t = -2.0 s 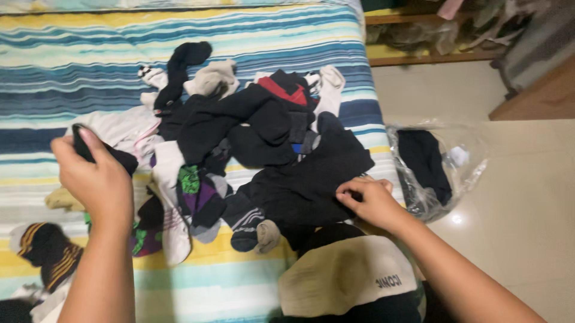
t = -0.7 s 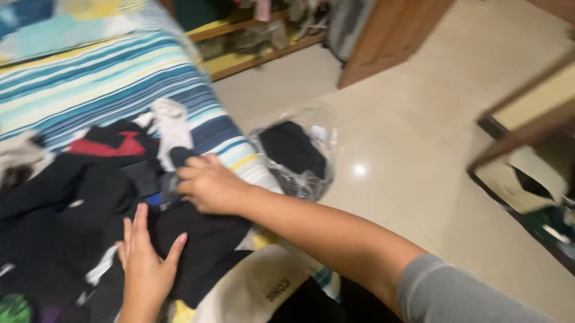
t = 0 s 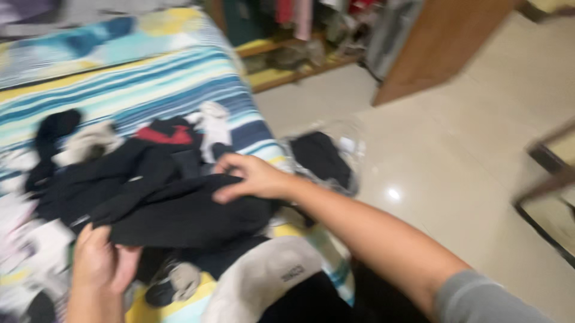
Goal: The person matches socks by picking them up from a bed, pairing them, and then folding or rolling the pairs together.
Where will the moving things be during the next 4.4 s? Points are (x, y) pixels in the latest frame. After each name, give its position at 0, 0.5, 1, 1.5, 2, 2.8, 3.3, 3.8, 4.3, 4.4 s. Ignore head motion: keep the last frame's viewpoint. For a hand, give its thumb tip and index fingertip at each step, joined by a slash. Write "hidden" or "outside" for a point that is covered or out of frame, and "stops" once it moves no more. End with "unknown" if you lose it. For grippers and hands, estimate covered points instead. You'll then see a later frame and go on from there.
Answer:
plain black sock: (175, 215) (189, 224) (181, 193) (197, 169) (197, 165) (210, 159) (181, 217) outside (199, 301) (189, 287)
plain black sock: (176, 233) (176, 233) (176, 233) (176, 233) (184, 213) (206, 182) (131, 270) outside outside outside
left hand: (114, 216)/(120, 189) (131, 221)/(171, 203) (96, 233)/(112, 207) (178, 209)/(162, 209) (195, 217)/(187, 217) (168, 204)/(163, 197) (163, 207)/(155, 193) (137, 309)/(125, 295) outside (186, 320)/(157, 318)
right hand: (221, 198)/(219, 181) (229, 219)/(205, 178) (250, 147)/(240, 142) (258, 136)/(253, 137) (265, 199)/(264, 192) (249, 142)/(244, 139) (203, 180)/(182, 173) (212, 291)/(208, 262) (213, 259)/(214, 254) (193, 258)/(215, 259)

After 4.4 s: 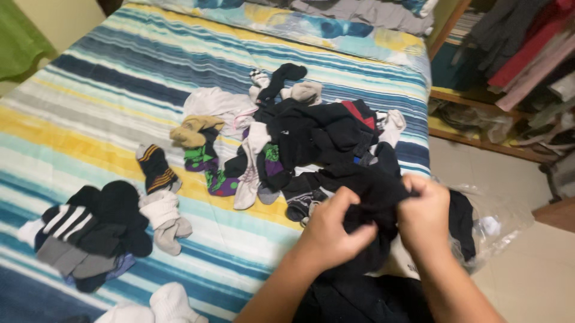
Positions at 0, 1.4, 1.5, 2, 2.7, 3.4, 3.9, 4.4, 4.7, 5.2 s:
plain black sock: (373, 211) (149, 205) stops
plain black sock: (370, 224) (149, 205) stops
dark grey striped sock: (301, 199) (301, 199) (312, 192) (327, 160) (329, 185) stops
white sock with thin stripes: (252, 166) (252, 166) (252, 166) (252, 166) (272, 142) (325, 161) (350, 193) (326, 212) stops
black NBA logo sock: hidden hidden hidden hidden hidden hidden hidden (337, 107) (343, 106) (308, 167)
left hand: (366, 226)/(350, 211) (284, 207)/(286, 184) (301, 205)/(304, 188) (300, 147)/(301, 144) (273, 163)/(264, 160) (319, 131)/(312, 133) (337, 200)/(333, 199) (317, 184)/(316, 177) (313, 164)/(314, 162) (264, 146)/(269, 142)
right hand: (380, 197)/(395, 208) (384, 200)/(396, 164) (380, 194)/(389, 164) (352, 169)/(346, 160) (372, 189)/(366, 187) (382, 184)/(366, 181) (389, 180)/(377, 172) (390, 167)/(391, 166) (355, 129)/(352, 119) (374, 203)/(363, 184)

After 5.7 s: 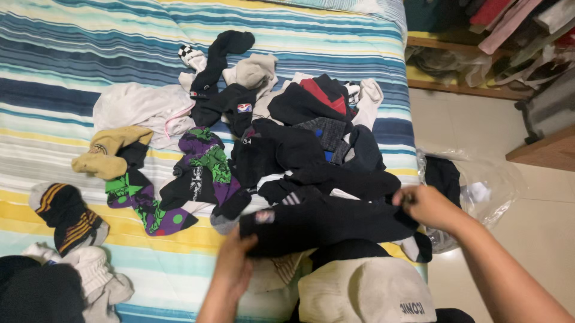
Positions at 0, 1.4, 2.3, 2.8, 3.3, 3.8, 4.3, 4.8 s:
black NBA logo sock: (323, 226) (336, 229) hidden outside outside outside outside outside
black NBA logo sock: (229, 108) (431, 141) hidden outside outside outside outside outside
left hand: (254, 232)/(252, 212) (278, 182)/(292, 172) (482, 298)/outside (340, 299)/outside outside (209, 298)/(213, 273) (258, 315)/(241, 273) (207, 288)/(190, 280)
right hand: (404, 208)/(395, 203) (504, 35)/(519, 15) outside outside (474, 249)/(491, 278) outside (313, 300)/(309, 289) (309, 285)/(306, 284)

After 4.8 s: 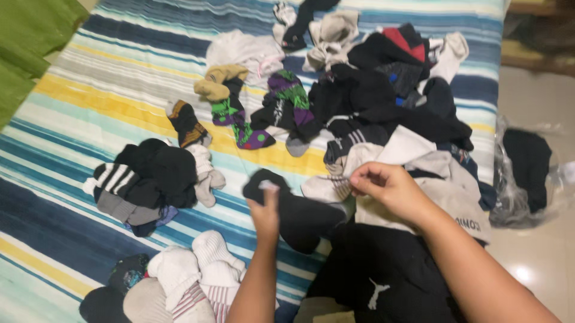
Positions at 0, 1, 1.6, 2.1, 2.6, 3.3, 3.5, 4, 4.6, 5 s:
black NBA logo sock: (292, 211) (283, 217) (261, 185) (286, 175) (279, 208) (283, 213) stops
black NBA logo sock: (292, 211) (283, 217) (261, 185) (286, 175) (279, 208) (283, 213) stops
black sock with round logo: (304, 18) (304, 18) (304, 18) (304, 18) (304, 18) (304, 18) (304, 18) (306, 12) outside (501, 71)
left hand: (272, 183)/(259, 180) (240, 193)/(256, 193) (256, 184)/(233, 163) (283, 178)/(263, 150) (261, 201)/(251, 177) (309, 152)/(309, 135) (316, 86)/(311, 78) (293, 42)/(285, 37) (557, 27)/outside (406, 29)/(389, 21)
right hand: (354, 183)/(351, 185) (358, 181)/(353, 185) (358, 181)/(353, 183) (358, 180)/(353, 182) (362, 179)/(355, 182) (353, 180)/(348, 184) (358, 176)/(354, 182) (355, 167)/(352, 173) (453, 130)/(544, 103) (532, 148)/(537, 132)

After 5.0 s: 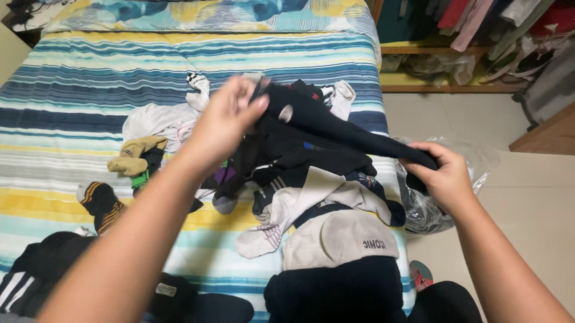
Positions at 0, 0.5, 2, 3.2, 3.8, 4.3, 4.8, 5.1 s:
black NBA logo sock: (269, 140) (267, 140) (294, 149) (321, 179) (391, 155) (469, 161) (447, 169) (438, 153)
black sock with round logo: (341, 126) (307, 170) (294, 162) (294, 162) (294, 162) (303, 168) (306, 174) (306, 174)
black Puma sock: (334, 287) (334, 287) (334, 287) (334, 287) (334, 287) (334, 287) (348, 288) (340, 301)
left hand: (267, 105)/(254, 101) (246, 152)/(231, 130) (248, 153)/(245, 154) (249, 183)/(248, 178) (251, 193)/(250, 186) (274, 186)/(265, 181) (297, 293)/(286, 262) (314, 303)/(332, 273)
right hand: (404, 167)/(403, 153) (337, 171)/(337, 160) (328, 119)/(325, 115) (390, 153)/(384, 151) (398, 131)/(396, 127) (426, 105)/(420, 101) (412, 114)/(402, 110) (422, 123)/(411, 121)

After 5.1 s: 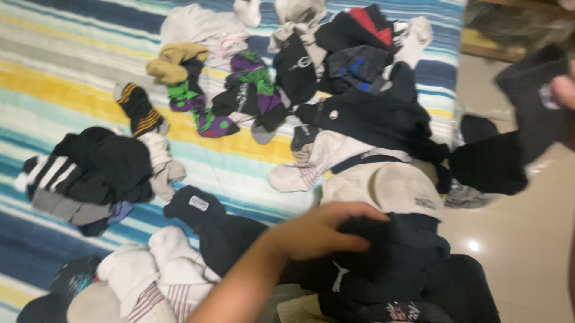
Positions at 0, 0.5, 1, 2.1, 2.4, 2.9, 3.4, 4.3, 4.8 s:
black NBA logo sock: (216, 226) (223, 234) (275, 168) (244, 128) (287, 145) (284, 143) (282, 144) (298, 180) (261, 224)
black NBA logo sock: (216, 226) (223, 234) (275, 168) (352, 105) (352, 114) (364, 94) (325, 115) (298, 180) (261, 224)
black NBA logo sock: (521, 130) (436, 126) (396, 132) stops
black Puma sock: (382, 256) (370, 246) (370, 246) hidden hidden hidden hidden hidden hidden
left hand: (367, 253)/(389, 229) (227, 216)/(215, 198) (262, 162)/(254, 157) (214, 125)/(192, 113) (298, 178)/(277, 126) (265, 151)/(266, 158) (247, 149)/(234, 122) (290, 196)/(298, 155) (295, 234)/(280, 217)
right hand: (533, 89)/(514, 85) (450, 91)/(458, 93) (306, 203)/(302, 148) (367, 94)/(374, 79) (345, 88)/(349, 109) (397, 56)/(397, 74) (321, 114)/(317, 95) (315, 178)/(287, 137) (294, 266)/(292, 237)

